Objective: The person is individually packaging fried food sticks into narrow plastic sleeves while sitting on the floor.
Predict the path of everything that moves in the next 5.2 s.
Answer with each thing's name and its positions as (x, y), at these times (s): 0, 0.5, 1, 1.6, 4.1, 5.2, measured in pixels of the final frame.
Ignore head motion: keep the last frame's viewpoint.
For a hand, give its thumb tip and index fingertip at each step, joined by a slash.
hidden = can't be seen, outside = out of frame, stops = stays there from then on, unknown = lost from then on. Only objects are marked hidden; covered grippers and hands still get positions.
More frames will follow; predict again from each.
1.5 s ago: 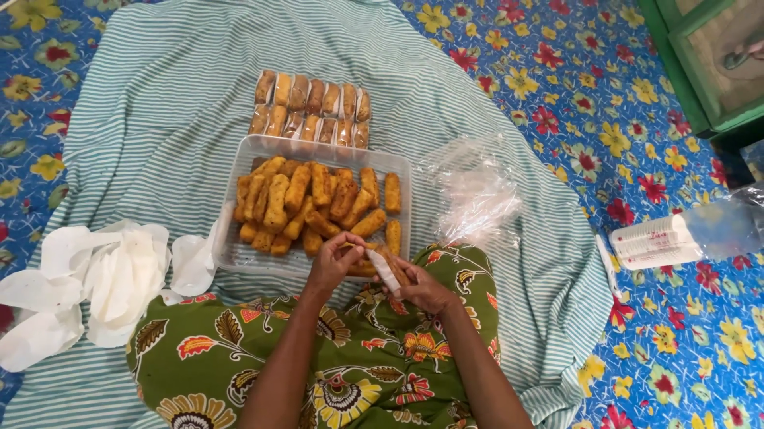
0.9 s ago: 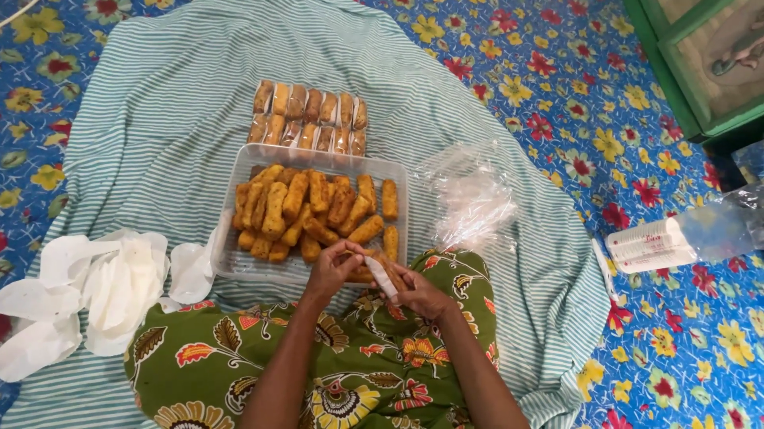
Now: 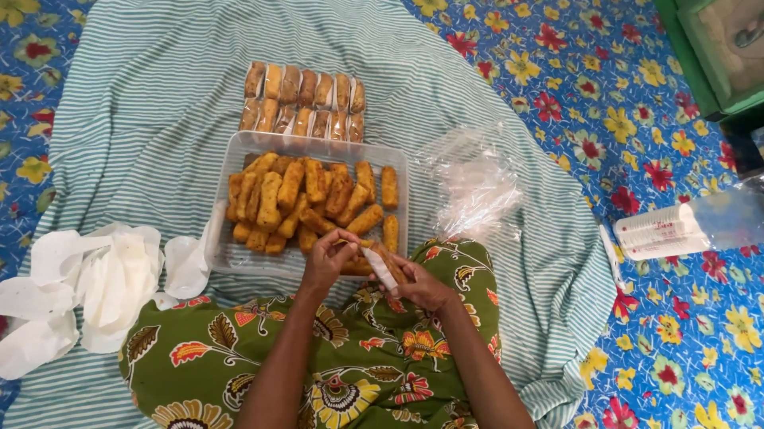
left hand: (355, 244)/(357, 241) (362, 250)/(365, 246) (358, 247)/(363, 241) (358, 247)/(360, 242) (431, 342)/(489, 309) (472, 326)/(505, 296)

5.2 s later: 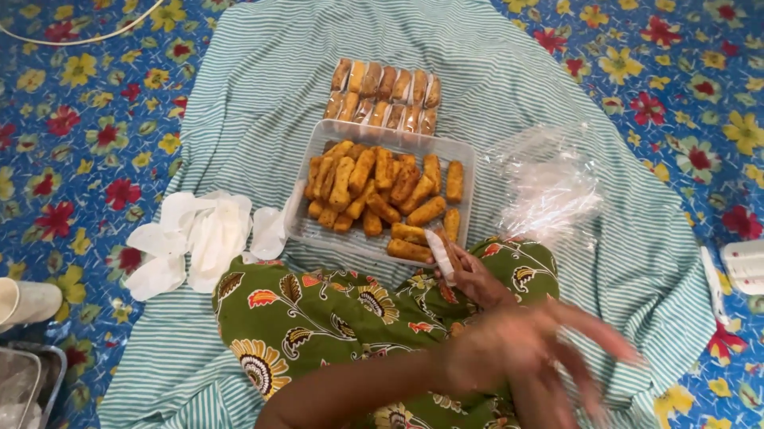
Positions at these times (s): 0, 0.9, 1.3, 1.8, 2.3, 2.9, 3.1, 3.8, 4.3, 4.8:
fried stick with white paper liner in clear sleeve: (442, 255) (446, 253) (444, 257) (442, 260) (444, 262) (441, 270) stops
left hand: (521, 305)/(562, 285) (429, 236)/(429, 223) (427, 234)/(432, 228) (422, 233)/(424, 234) (416, 229)/(424, 235) (422, 239)/(422, 230) (428, 245)/(428, 232) (429, 244)/(428, 243) (420, 230)/(420, 236) (428, 244)/(429, 243)
right hand: (451, 274)/(441, 237) (449, 279)/(442, 243) (447, 288)/(441, 247) (444, 294)/(438, 247) (445, 297)/(437, 247) (447, 305)/(431, 257) (448, 304)/(427, 260) stops

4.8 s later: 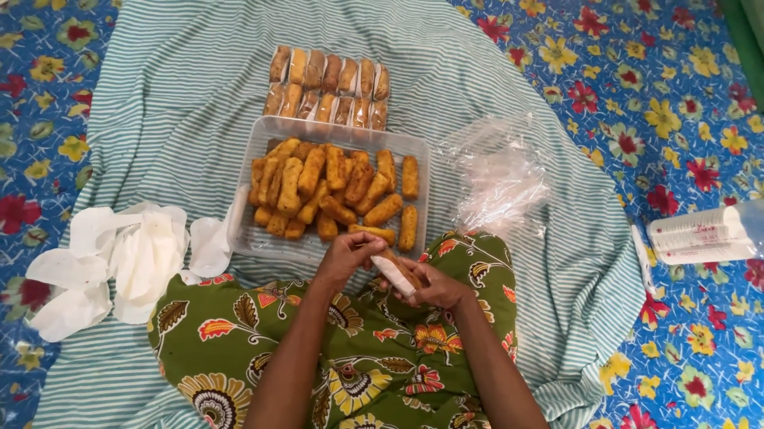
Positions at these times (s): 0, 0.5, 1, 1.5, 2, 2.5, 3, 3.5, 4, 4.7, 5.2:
fried stick with white paper liner in clear sleeve: (396, 273) (399, 269) (400, 268) (399, 265) (397, 261) stops
left hand: (383, 244)/(383, 243) (368, 231)/(372, 234) (382, 248)/(382, 242) (379, 241)/(378, 239) (369, 228)/(372, 231) (380, 238)/(378, 235) (374, 233)/(375, 235) (376, 238)/(375, 229) (375, 239)/(375, 238) (371, 231)/(374, 232) (378, 235)/(380, 233)
right hand: (408, 303)/(381, 264) (409, 300)/(386, 257) (408, 296)/(387, 254) (406, 295)/(386, 252) (407, 291)/(385, 247) (407, 289)/(386, 244) (407, 292)/(386, 245) (408, 294)/(388, 248) (408, 295)/(388, 252) (407, 291)/(387, 247) (407, 288)/(387, 243)

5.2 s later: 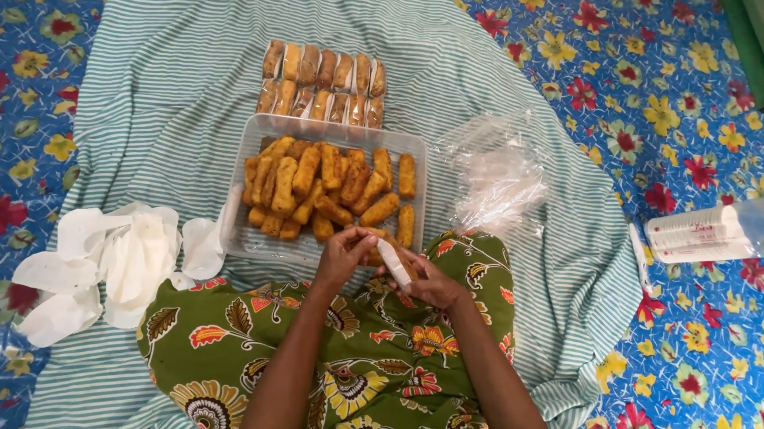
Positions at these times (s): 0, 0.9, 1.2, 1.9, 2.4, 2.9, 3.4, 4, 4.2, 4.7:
left hand: (375, 238)/(377, 236) (362, 232)/(364, 234) (364, 249)/(359, 250) (363, 261)/(348, 276) (364, 264)/(349, 278) (370, 242)/(368, 248) (377, 239)/(379, 232) (374, 244)/(376, 242) stops

